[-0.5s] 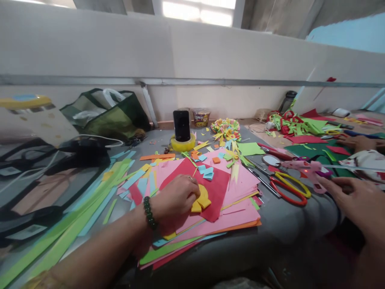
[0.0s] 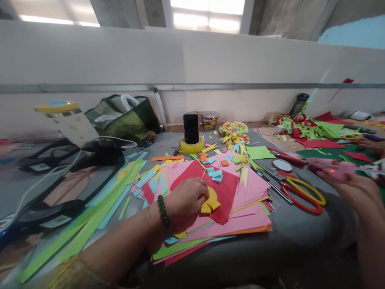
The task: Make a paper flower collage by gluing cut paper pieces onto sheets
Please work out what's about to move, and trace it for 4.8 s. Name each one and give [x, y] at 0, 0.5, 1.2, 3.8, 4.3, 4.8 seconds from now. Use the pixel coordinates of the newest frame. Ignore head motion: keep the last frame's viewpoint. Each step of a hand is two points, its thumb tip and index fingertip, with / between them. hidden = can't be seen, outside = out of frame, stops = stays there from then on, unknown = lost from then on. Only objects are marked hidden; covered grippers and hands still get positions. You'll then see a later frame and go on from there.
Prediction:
pink hot glue gun: [295, 180] [260, 183] [234, 185] [320, 172] stops
small yellow paper piece: hidden hidden hidden [210, 147] [205, 150] [217, 163]
left hand: [200, 196]/[199, 207] [199, 194]/[205, 204] [200, 195]/[204, 206] [196, 194]/[205, 203] stops

